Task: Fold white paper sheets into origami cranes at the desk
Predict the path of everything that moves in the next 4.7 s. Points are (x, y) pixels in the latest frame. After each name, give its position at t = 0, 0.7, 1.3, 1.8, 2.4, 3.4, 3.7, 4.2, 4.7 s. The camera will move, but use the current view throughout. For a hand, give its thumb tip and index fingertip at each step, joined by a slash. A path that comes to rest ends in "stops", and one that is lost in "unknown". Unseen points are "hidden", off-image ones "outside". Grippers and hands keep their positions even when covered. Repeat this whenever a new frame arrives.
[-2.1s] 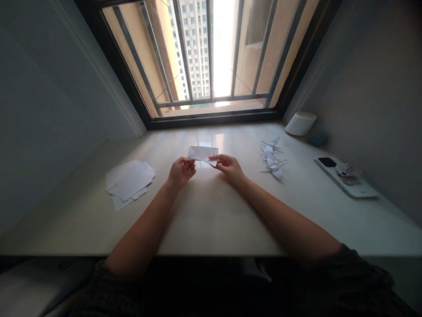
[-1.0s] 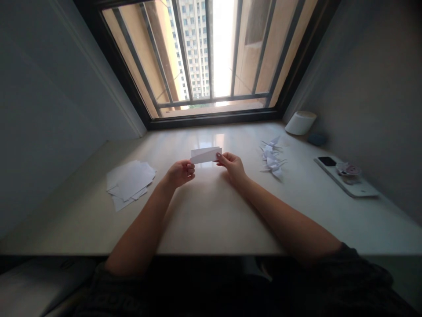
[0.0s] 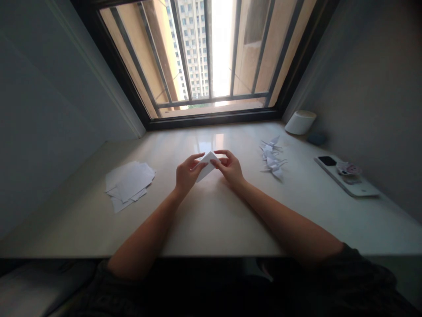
white folded paper sheet: (207, 165) (208, 166) (207, 167) (208, 163) (196, 156) (208, 162) (209, 157) (209, 163) (208, 161)
left hand: (207, 164)/(204, 155) (209, 165)/(205, 155) (206, 164)/(204, 157) (204, 162)/(202, 153) (191, 153)/(186, 147) (203, 160)/(195, 148) (210, 166)/(207, 161) (211, 171)/(209, 168) (207, 169)/(205, 168)
right hand: (212, 161)/(214, 154) (213, 160)/(213, 153) (213, 160)/(213, 153) (206, 167)/(209, 168) (205, 169)/(208, 171) (207, 168)/(207, 171) (210, 163)/(210, 169) (221, 152)/(220, 158) (210, 164)/(212, 164)

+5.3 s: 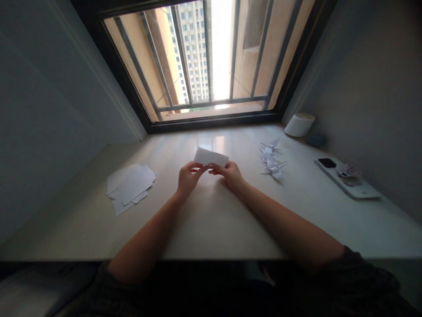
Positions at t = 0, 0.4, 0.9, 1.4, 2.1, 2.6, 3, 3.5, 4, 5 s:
white folded paper sheet: (211, 158) (208, 159) (209, 161) (210, 160) (198, 154) (201, 157) (206, 164) (204, 161) (207, 161) (209, 162)
left hand: (208, 166)/(207, 165) (205, 164)/(204, 166) (174, 151)/(177, 152) (204, 163)/(205, 167) (197, 158)/(197, 162) (196, 159)/(197, 164) (204, 165)/(202, 169) (206, 165)/(207, 160) (209, 167)/(208, 160) (201, 161)/(204, 164)
right hand: (211, 165)/(211, 163) (208, 169)/(207, 169) (209, 169)/(209, 170) (207, 169)/(208, 170) (211, 166)/(211, 164) (209, 167)/(207, 170) (211, 163)/(210, 166) (210, 166)/(212, 169) (210, 167)/(213, 170) (220, 159)/(219, 158)

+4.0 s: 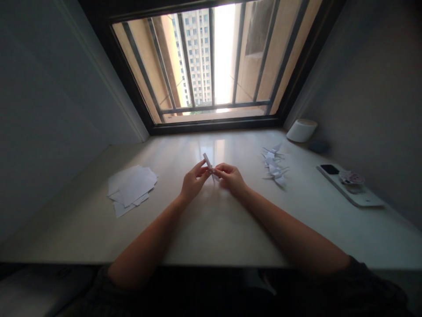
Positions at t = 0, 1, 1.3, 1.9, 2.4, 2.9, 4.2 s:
left hand: (212, 171)/(210, 163) (204, 164)/(206, 167) (202, 166)/(201, 165) (204, 168)/(206, 169) (211, 170)/(207, 160) (209, 169)/(207, 162) (208, 169)/(207, 163)
right hand: (213, 171)/(215, 174) (222, 163)/(222, 162) (225, 161)/(221, 161) (219, 163)/(219, 164) (220, 163)/(220, 164) (221, 162)/(219, 165) (217, 165)/(217, 158)

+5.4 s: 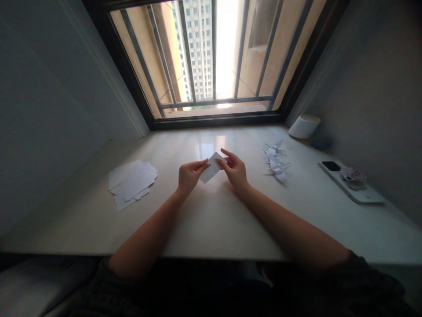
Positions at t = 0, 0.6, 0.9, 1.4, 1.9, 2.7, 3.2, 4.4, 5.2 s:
white folded paper sheet: (211, 167) (214, 163) (210, 162) (209, 163) (212, 155) (204, 154) (209, 160) (208, 159) (212, 154)
left hand: (210, 165)/(207, 159) (209, 163)/(206, 158) (206, 161)/(203, 156) (205, 161)/(203, 158) (212, 165)/(200, 152) (206, 162)/(199, 156) (205, 161)/(200, 157) (194, 155)/(193, 155) (210, 163)/(208, 164)
right hand: (217, 160)/(220, 150) (212, 166)/(211, 167) (212, 165)/(211, 167) (210, 167)/(214, 174) (216, 161)/(217, 168) (238, 147)/(235, 150) (213, 167)/(214, 168) (208, 170)/(209, 175) (213, 164)/(218, 170)

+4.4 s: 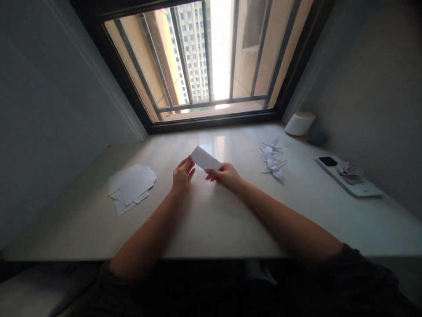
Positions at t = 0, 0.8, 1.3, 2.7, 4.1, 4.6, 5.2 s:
left hand: (191, 157)/(191, 157) (207, 164)/(206, 165) (193, 157)/(194, 160) (203, 163)/(202, 166) (203, 163)/(202, 167) (210, 167)/(210, 161) (207, 165)/(206, 162)
right hand: (206, 171)/(207, 175) (210, 165)/(216, 171) (208, 167)/(215, 175) (210, 165)/(212, 169) (215, 160)/(214, 164) (214, 161)/(215, 164) (217, 158)/(218, 161)

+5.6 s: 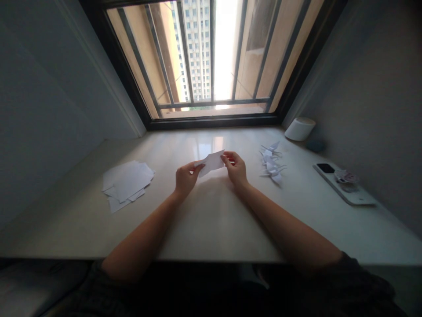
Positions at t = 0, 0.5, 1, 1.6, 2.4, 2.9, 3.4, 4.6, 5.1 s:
white folded paper sheet: (212, 162) (210, 164) (212, 165) (212, 165) (207, 163) (205, 167) (204, 166) (210, 168) (210, 169)
left hand: (203, 166)/(204, 163) (194, 169)/(205, 156) (201, 160)/(203, 163) (206, 166)/(206, 165) (203, 162)/(202, 161) (202, 161)/(201, 160) (201, 161)/(190, 152) (204, 164)/(202, 159) (209, 167)/(207, 159)
right hand: (222, 156)/(222, 155) (220, 158)/(219, 152) (222, 157)/(221, 152) (223, 155)/(220, 154) (215, 163)/(217, 152) (213, 165)/(215, 153) (212, 167)/(213, 154) (211, 168)/(210, 157) (209, 166)/(210, 160)

